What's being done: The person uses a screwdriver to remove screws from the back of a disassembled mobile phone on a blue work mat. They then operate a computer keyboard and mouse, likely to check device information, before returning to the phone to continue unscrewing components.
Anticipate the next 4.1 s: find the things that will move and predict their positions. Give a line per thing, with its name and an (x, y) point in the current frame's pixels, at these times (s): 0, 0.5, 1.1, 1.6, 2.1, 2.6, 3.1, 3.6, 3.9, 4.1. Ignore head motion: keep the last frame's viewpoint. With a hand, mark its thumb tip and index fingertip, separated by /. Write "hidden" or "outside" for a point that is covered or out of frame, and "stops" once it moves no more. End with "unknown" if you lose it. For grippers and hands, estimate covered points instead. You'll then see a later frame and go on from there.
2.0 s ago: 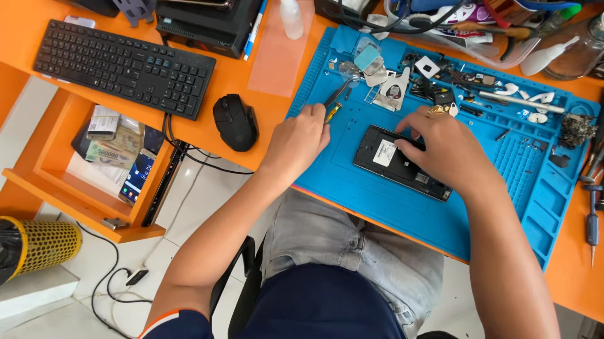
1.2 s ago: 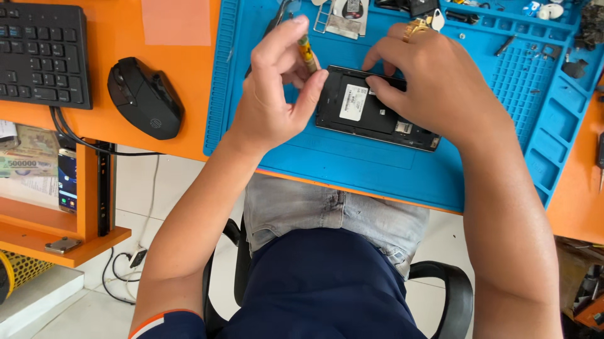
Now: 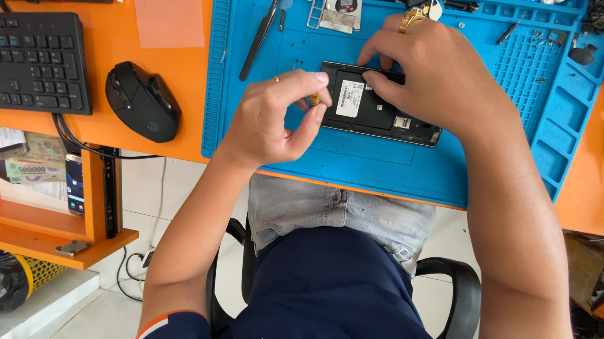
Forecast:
yellow-handled precision screwdriver: (314, 99) (309, 102) (303, 105) (247, 43) (232, 23) (219, 59) (208, 88) stops
black phone with back cover removed: (379, 105) (377, 104) (376, 104) (375, 103) (369, 96) (378, 107) stops
left hand: (321, 105)/(321, 84) (314, 117)/(310, 105) (301, 123)/(301, 86) (271, 55)/(258, 33) (243, 30)/(245, 20) (242, 57)/(240, 60) outside (2, 131)/(7, 114) outside outside
right hand: (370, 72)/(365, 62) (369, 74)/(362, 64) (367, 73)/(361, 62) (368, 72)/(362, 62) (364, 61)/(360, 55) (190, 79)/(187, 70) (119, 107)/(103, 73) (128, 110)/(103, 81) (134, 109)/(108, 80) (137, 109)/(110, 78)

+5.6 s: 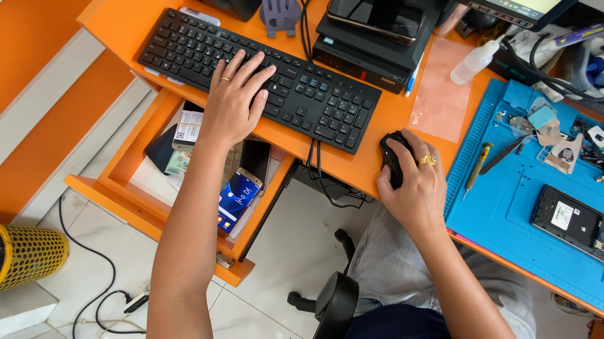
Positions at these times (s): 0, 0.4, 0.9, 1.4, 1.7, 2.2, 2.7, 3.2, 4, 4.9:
left hand: (264, 90)/(274, 68) (267, 92)/(274, 70) (267, 91)/(275, 70) (267, 91)/(275, 70) (267, 91)/(275, 69) (225, 68)/(233, 52) (186, 60)/(195, 46) (184, 55)/(184, 34) (187, 55)/(190, 32) (188, 56)/(194, 45)
right hand: (387, 166)/(390, 141) (386, 163)/(390, 139) (389, 162)/(394, 139) (392, 161)/(397, 138) (391, 161)/(396, 137) (389, 164)/(397, 139) (233, 100)/(239, 70) (220, 84)/(237, 59) (215, 78)/(241, 58) (221, 84)/(231, 61)

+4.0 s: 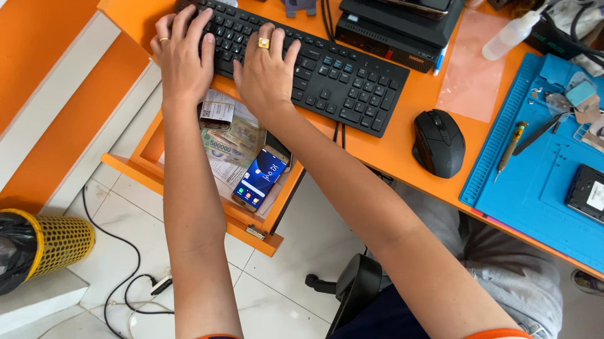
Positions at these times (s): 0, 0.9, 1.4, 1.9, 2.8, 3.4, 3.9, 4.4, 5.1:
left hand: (208, 35)/(210, 11) (209, 36)/(215, 24) (204, 33)/(204, 15) (209, 35)/(214, 23) (208, 34)/(213, 22) (203, 35)/(205, 26) (209, 46)/(215, 46) (488, 147)/(477, 142) (279, 59)/(285, 55)
right hand: (236, 59)/(262, 36) (242, 65)/(252, 40) (242, 65)/(259, 37) (234, 63)/(230, 43) (239, 69)/(255, 36) (242, 74)/(255, 40) (432, 204)/(426, 197) outside (475, 168)/(490, 151)

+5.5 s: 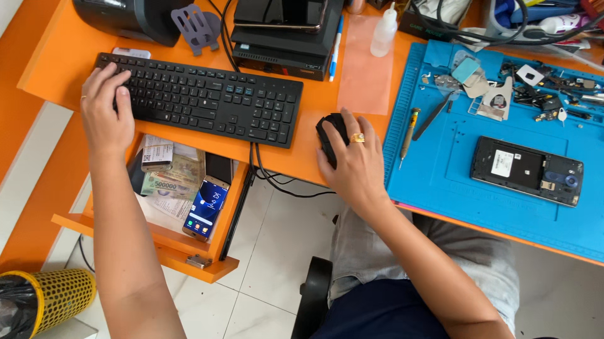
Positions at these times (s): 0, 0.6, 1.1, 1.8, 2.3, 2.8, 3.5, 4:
left hand: (119, 86)/(127, 72) (115, 92)/(113, 76) (114, 94)/(110, 75) (114, 93)/(115, 77) (107, 95)/(115, 85) (113, 96)/(123, 82) (115, 95)/(123, 84) (325, 137)/(335, 136)
right hand: (320, 147)/(326, 123) (197, 140)/(200, 109) (150, 117)/(153, 89) (156, 144)/(157, 108) (314, 149)/(316, 127) (320, 147)/(321, 126) (322, 151)/(322, 129) (338, 160)/(340, 144)

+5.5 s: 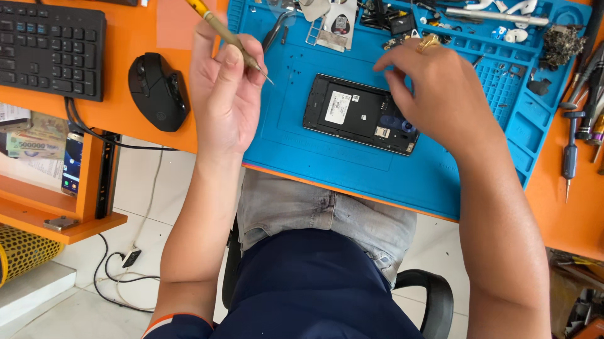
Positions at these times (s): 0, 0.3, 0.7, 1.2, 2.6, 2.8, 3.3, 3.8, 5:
yellow-handled precision screwdriver: (225, 34) (279, 50) (312, 51) (326, 58) (317, 47) (319, 50) (323, 53) (327, 56) (258, 15)
left hand: (234, 52)/(223, 19) (301, 65)/(253, 11) (331, 72)/(309, 20) (336, 75)/(329, 25) (330, 71)/(307, 6) (330, 72)/(312, 10) (347, 65)/(348, 28) (328, 64)/(334, 31) (271, 25)/(258, 10)
right hand: (393, 74)/(379, 68) (406, 61)/(399, 57) (375, 92)/(370, 83) (376, 92)/(371, 85) (374, 93)/(367, 83) (375, 93)/(368, 84) (375, 93)/(368, 83) (373, 90)/(368, 82) (390, 85)/(385, 76)

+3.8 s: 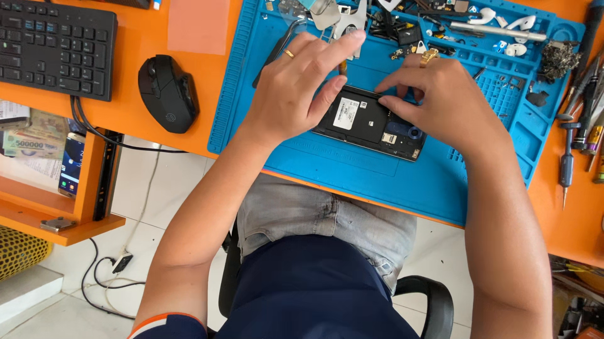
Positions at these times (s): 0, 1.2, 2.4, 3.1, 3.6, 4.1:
yellow-handled precision screwdriver: (343, 66) (280, 24) (278, 23) (274, 28) (306, 53) (324, 56)
black phone with back cover removed: (369, 123) (372, 124) (417, 82) (408, 89) (384, 125) (373, 136)
left hand: (344, 73)/(355, 42) (292, 34)/(281, 19) (295, 39)/outside (289, 37)/(268, 2) (317, 66)/(286, 19) (336, 74)/(319, 28)
right hand: (383, 100)/(378, 92) (400, 96)/(395, 86) (438, 71)/(499, 27) (412, 74)/(416, 31) (378, 116)/(358, 72) (357, 140)/(353, 88)

